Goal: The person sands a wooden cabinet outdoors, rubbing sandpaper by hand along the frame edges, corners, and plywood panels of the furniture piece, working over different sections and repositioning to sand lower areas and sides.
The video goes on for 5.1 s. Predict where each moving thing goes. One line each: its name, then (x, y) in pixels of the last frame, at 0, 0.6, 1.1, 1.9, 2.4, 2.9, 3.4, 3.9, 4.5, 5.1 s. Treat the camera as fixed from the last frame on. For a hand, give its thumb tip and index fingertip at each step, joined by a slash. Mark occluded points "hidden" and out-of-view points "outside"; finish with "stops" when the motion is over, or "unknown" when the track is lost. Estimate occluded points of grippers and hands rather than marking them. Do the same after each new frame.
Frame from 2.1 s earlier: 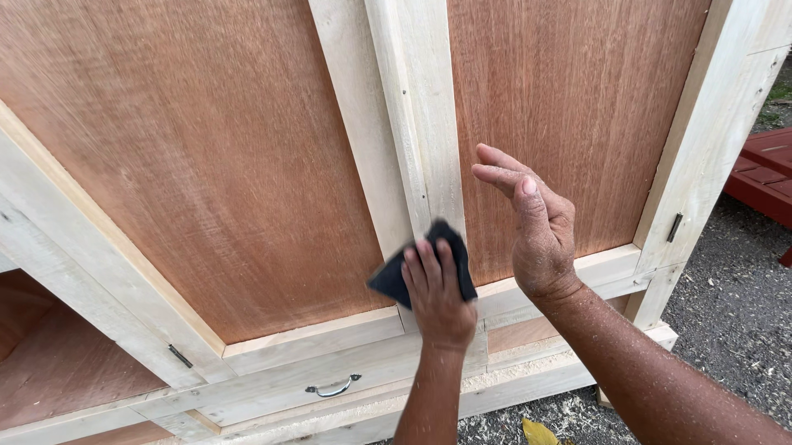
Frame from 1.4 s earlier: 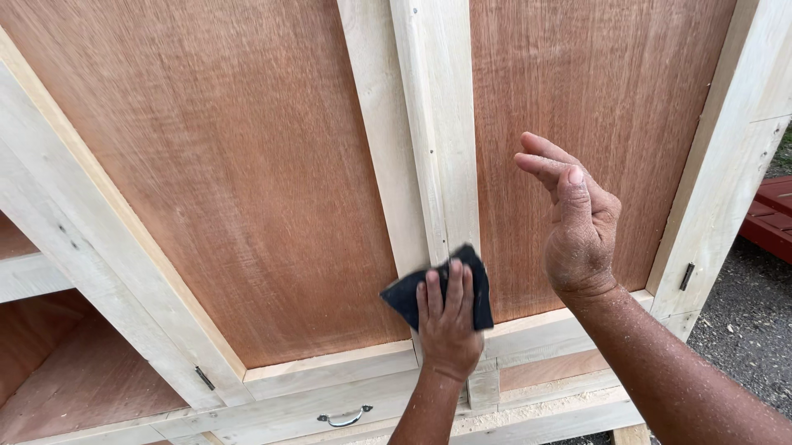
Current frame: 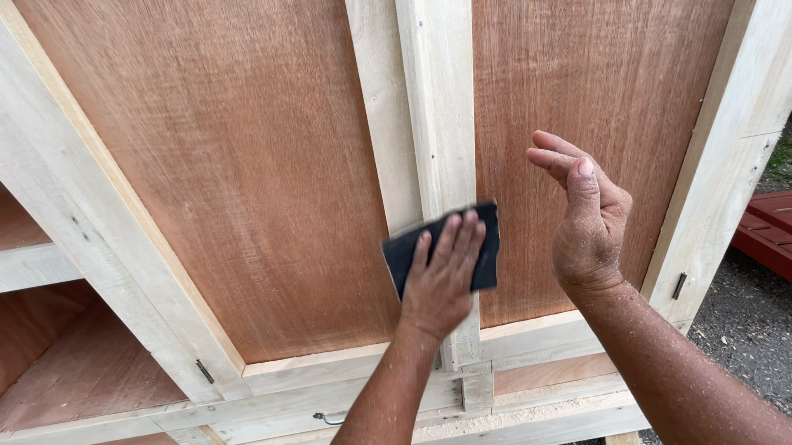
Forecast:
black sandpaper sheet: (443, 251) (440, 292) (437, 292) (491, 217) (544, 141) (491, 274) (474, 314) (474, 334) (497, 329) (505, 312)
left hand: (473, 267)/(481, 225) (456, 307)/(472, 264) (464, 303)/(471, 259) (469, 223)/(479, 212) (415, 184)/(425, 150) (409, 169)/(433, 144) (396, 177)/(434, 167) (414, 188)/(442, 180) (415, 242)/(439, 220) (437, 250)/(456, 222)
right hand: (588, 160)/(535, 158) (566, 183)/(518, 180) (556, 201)/(513, 200) (564, 223)/(540, 220) (522, 199)/(538, 145) (467, 305)/(462, 267) (453, 335)/(445, 301) (452, 358)/(437, 326) (477, 352)/(471, 317) (465, 354)/(466, 325)

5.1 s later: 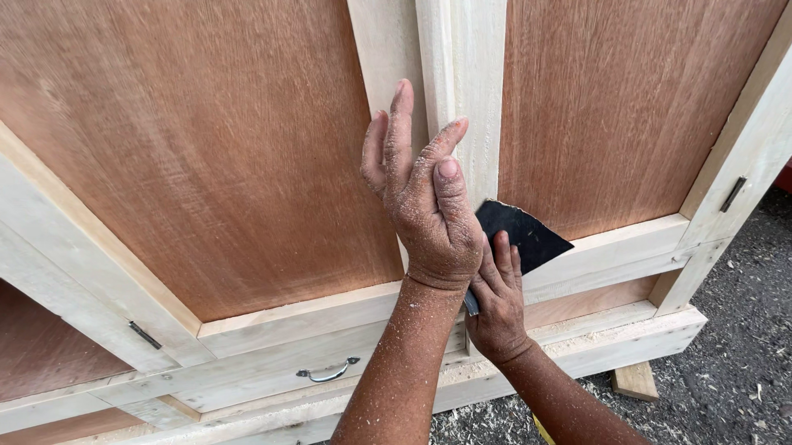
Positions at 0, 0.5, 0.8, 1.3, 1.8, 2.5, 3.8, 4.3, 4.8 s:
black sandpaper sheet: (511, 247) (513, 238) (506, 287) (503, 281) (501, 275) (509, 224) (504, 250) (509, 189) (516, 123)
left hand: (445, 158)/(467, 125) (442, 159)/(463, 130) (447, 174)/(466, 141) (443, 171)/(461, 137) (417, 161)/(441, 127) (422, 153)/(444, 118) (448, 158)/(467, 123) (429, 145)/(450, 112) (426, 106)/(447, 69)
right hand: (466, 296)/(468, 264) (461, 288)/(464, 255) (481, 319)/(468, 286) (469, 310)/(463, 275) (476, 307)/(467, 273) (475, 273)/(468, 236) (471, 289)/(460, 257) (466, 243)/(464, 201) (452, 191)/(473, 136)

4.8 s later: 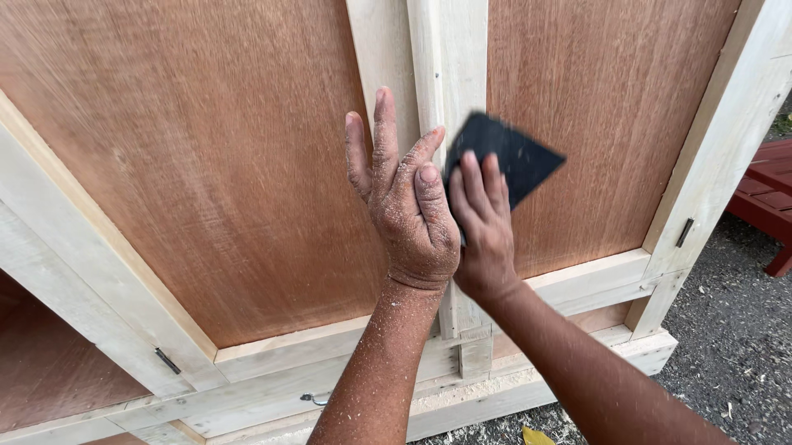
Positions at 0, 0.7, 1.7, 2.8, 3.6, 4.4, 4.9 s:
black sandpaper sheet: (499, 167) (498, 46) outside (494, 15) outside (477, 192) (480, 209)
left hand: (422, 164)/(439, 131) (403, 124)/(421, 86) (427, 73)/(458, 25) (372, 26)/outside (359, 64)/outside (435, 118)/(443, 71) (434, 129)/(421, 78)
right hand: (444, 225)/(462, 178) (430, 112)/(451, 49) (430, 52)/outside (434, 74)/(434, 3) (411, 61)/outside (420, 249)/(406, 202) (417, 267)/(404, 235)

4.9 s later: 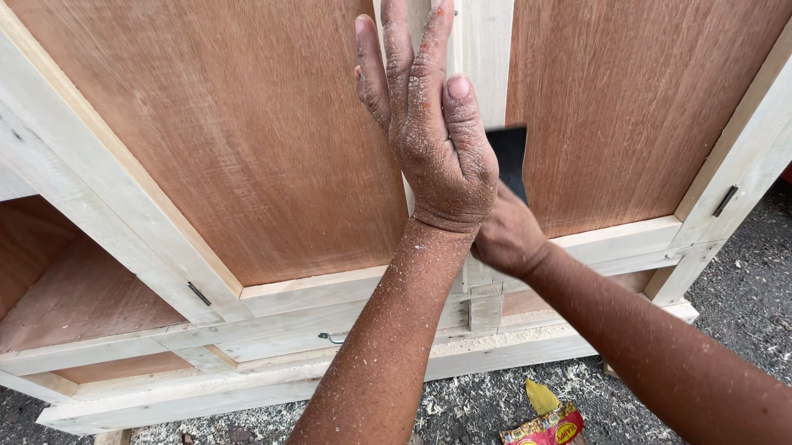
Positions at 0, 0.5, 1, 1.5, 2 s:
black sandpaper sheet: (501, 167) (501, 179) (504, 230) (511, 260) (509, 259)
left hand: (453, 79)/(444, 19) (450, 88)/(443, 23) (434, 121)/(433, 64) (438, 139)/(440, 89) (449, 142)/(453, 96)
right hand: (432, 223)/(421, 190) (431, 227)/(427, 179) (459, 258)/(458, 218) (479, 280)/(470, 246) (474, 286)/(468, 251)

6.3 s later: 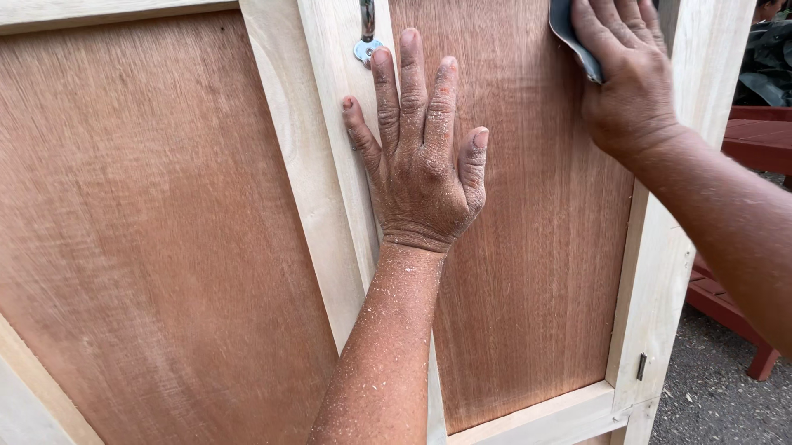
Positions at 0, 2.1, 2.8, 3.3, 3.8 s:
black sandpaper sheet: (596, 25) (723, 49) (699, 142) (682, 218) (664, 307)
left hand: (480, 124)/(448, 61) (551, 168)/(539, 130) (541, 217)/(538, 172) (543, 233)/(548, 192) (554, 273)/(567, 225)
right hand: (568, 28)/outside (637, 79)/(633, 70) (621, 167)/(625, 155) (614, 233)/(618, 228) (614, 309)/(612, 301)

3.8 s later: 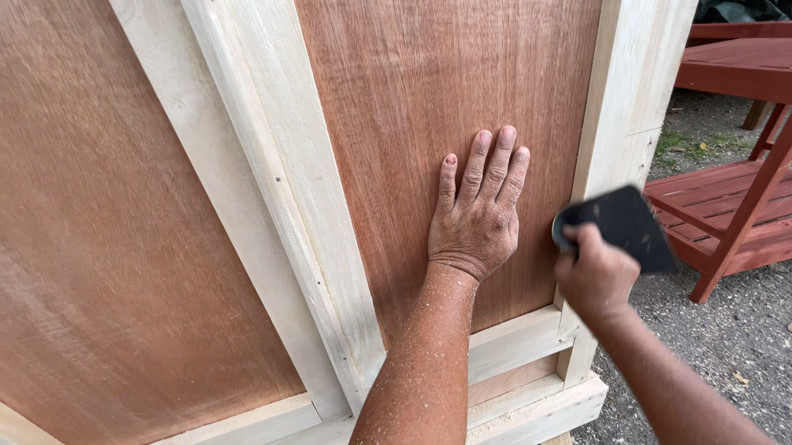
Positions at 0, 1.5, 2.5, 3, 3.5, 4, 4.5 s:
black sandpaper sheet: (616, 232) (613, 251) (628, 199) (651, 126) (688, 12) (620, 220) (591, 296)
left hand: (509, 201)/(523, 147) (508, 202)/(524, 147) (509, 203)/(526, 149) (562, 93)/(576, 15) (566, 25)/outside (537, 161)/(541, 122) (493, 215)/(505, 181)
right hand: (568, 238)/(567, 230) (563, 263)/(566, 255) (575, 213)/(575, 205) unknown

